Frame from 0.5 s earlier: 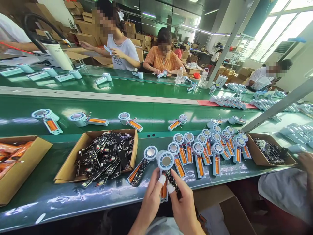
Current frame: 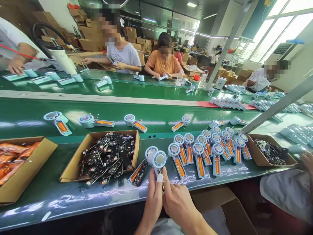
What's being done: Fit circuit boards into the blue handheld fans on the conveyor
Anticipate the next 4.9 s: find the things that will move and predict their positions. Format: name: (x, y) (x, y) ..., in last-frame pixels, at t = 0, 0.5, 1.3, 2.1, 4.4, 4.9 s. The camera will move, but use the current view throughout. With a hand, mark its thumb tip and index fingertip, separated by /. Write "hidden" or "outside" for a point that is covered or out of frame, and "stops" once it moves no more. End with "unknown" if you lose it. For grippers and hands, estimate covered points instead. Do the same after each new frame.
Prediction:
blue handheld fan: (159, 167) (158, 165) (168, 166) (166, 161) (195, 114) (195, 114)
blue handheld fan: (143, 164) (143, 164) (143, 164) (149, 160) (189, 115) (189, 115)
black circuit board: (162, 183) (163, 184) (169, 177) (169, 168) (197, 117) (197, 117)
bunch of three blue fans: (94, 121) (94, 121) (94, 121) (94, 121) (115, 118) hidden
left hand: (159, 173)/(157, 166) (158, 176)/(154, 166) (157, 177)/(161, 173) (145, 172)/(147, 164) unknown
right hand: (167, 194)/(161, 168) (167, 191)/(160, 167) (169, 188)/(172, 165) (172, 182)/(162, 166) (126, 124)/(128, 121) unknown

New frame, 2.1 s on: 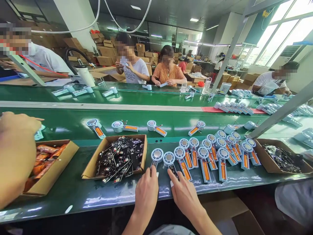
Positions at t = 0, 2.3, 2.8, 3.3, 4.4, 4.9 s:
blue handheld fan: (171, 165) (199, 119) stops
blue handheld fan: (155, 162) (193, 120) stops
black circuit board: (174, 172) (201, 122) stops
bunch of three blue fans: (123, 127) (127, 124) hidden hidden (188, 144) (187, 146)
right hand: (177, 185)/(167, 169) (135, 129)/(136, 126) unknown

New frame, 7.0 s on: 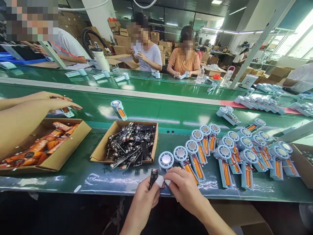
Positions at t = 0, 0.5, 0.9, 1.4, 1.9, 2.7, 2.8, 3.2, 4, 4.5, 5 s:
blue handheld fan: (168, 166) (169, 167) (168, 168) (169, 170) (171, 178) (171, 181) (171, 182) (172, 182) (172, 176) (173, 174) (171, 172)
black circuit board: (153, 179) (158, 182) (158, 182) (159, 183) (154, 183) (157, 181) (157, 181) (156, 182) (157, 184) (164, 188) (164, 188)
left hand: (163, 175)/(162, 187) (160, 182)/(161, 190) (158, 185)/(162, 191) (157, 185)/(161, 193) (152, 187)/(154, 175) (153, 191)/(159, 186) (153, 190)/(159, 188) (156, 191)/(160, 186) (162, 186)/(159, 180) (162, 198)/(164, 184) (160, 195)/(166, 184)
right hand: (171, 178)/(161, 181) (169, 177)/(163, 180) (168, 179)/(163, 181) (169, 179)/(161, 180) (174, 172)/(167, 170) (173, 178)/(170, 182) (170, 173)/(166, 175) (170, 178)/(159, 177) (170, 181)/(163, 184) (171, 183)/(170, 189) (170, 183)/(171, 190)

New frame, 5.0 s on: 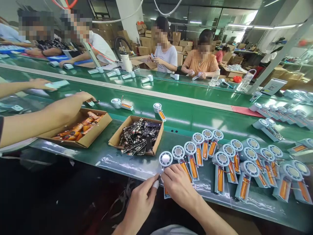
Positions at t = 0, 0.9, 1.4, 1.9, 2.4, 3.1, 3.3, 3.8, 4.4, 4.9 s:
blue handheld fan: (166, 167) (165, 172) (165, 172) (165, 171) (166, 165) (166, 166) (166, 166) (162, 172) (166, 169) (159, 175)
black circuit board: (158, 179) (151, 183) (151, 180) (151, 180) (155, 178) hidden hidden hidden (158, 191) (165, 207)
left hand: (154, 184)/(161, 177) (152, 185)/(157, 175) (148, 188)/(162, 178) (151, 181)/(154, 173) (152, 186)/(158, 175) (151, 184)/(158, 175) (152, 183)/(158, 175) (153, 180)/(161, 175) (153, 179)/(165, 173) (165, 177)/(168, 170)
right hand: (164, 176)/(165, 183) (179, 180)/(170, 170) (166, 170)/(164, 165) (165, 172)/(158, 174) (163, 177)/(159, 181) (164, 175)/(158, 176) (164, 175)/(158, 176) (162, 174)/(154, 176) (164, 172)/(165, 168) (159, 184)/(165, 179)

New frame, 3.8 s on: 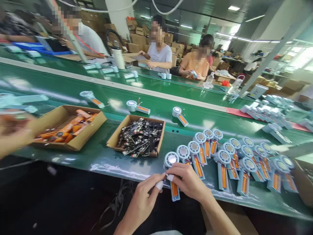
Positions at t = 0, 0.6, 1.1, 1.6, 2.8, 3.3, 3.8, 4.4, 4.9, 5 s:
blue handheld fan: (173, 172) (174, 170) (172, 176) (168, 170) (170, 164) (171, 162) (171, 161) (172, 164) stops
black circuit board: hidden (172, 191) (184, 206) (174, 182) (173, 175) (171, 172) (169, 169) (158, 169) stops
blue handheld fan: (186, 159) (186, 159) (186, 159) (186, 159) (186, 159) (186, 159) (186, 159) (188, 162) (187, 172) (188, 174)
left hand: (162, 181)/(170, 175) (165, 179)/(175, 173) (176, 177)/(176, 170) (168, 171)/(169, 169) (170, 172)/(167, 162) unknown
right hand: (171, 175)/(163, 177) (174, 172)/(172, 168) (174, 184)/(177, 179) (179, 184)/(178, 188) (175, 184)/(173, 166) unknown

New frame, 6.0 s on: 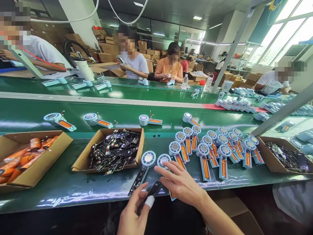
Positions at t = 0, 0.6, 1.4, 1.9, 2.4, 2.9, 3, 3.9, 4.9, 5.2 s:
black circuit board: (151, 193) (147, 189) (152, 179) (155, 178) (158, 178) (158, 177) (158, 177) (157, 180) (151, 183) (148, 188)
left hand: (149, 198)/(146, 185) (150, 189)/(150, 188) (161, 173)/(162, 176) (155, 180)/(159, 188) (155, 183)/(162, 180) (155, 182)/(161, 179) (155, 182)/(162, 179) (154, 184)/(160, 188) (149, 185)/(150, 176) (150, 187)/(154, 179)
right hand: (164, 181)/(161, 185) (164, 176)/(159, 176) (167, 176)/(159, 175) (165, 175)/(160, 180) (167, 178)/(163, 182) (167, 178)/(162, 181) (167, 178)/(162, 181) (162, 176)/(156, 179) (163, 176)/(154, 176) (161, 178)/(155, 178)

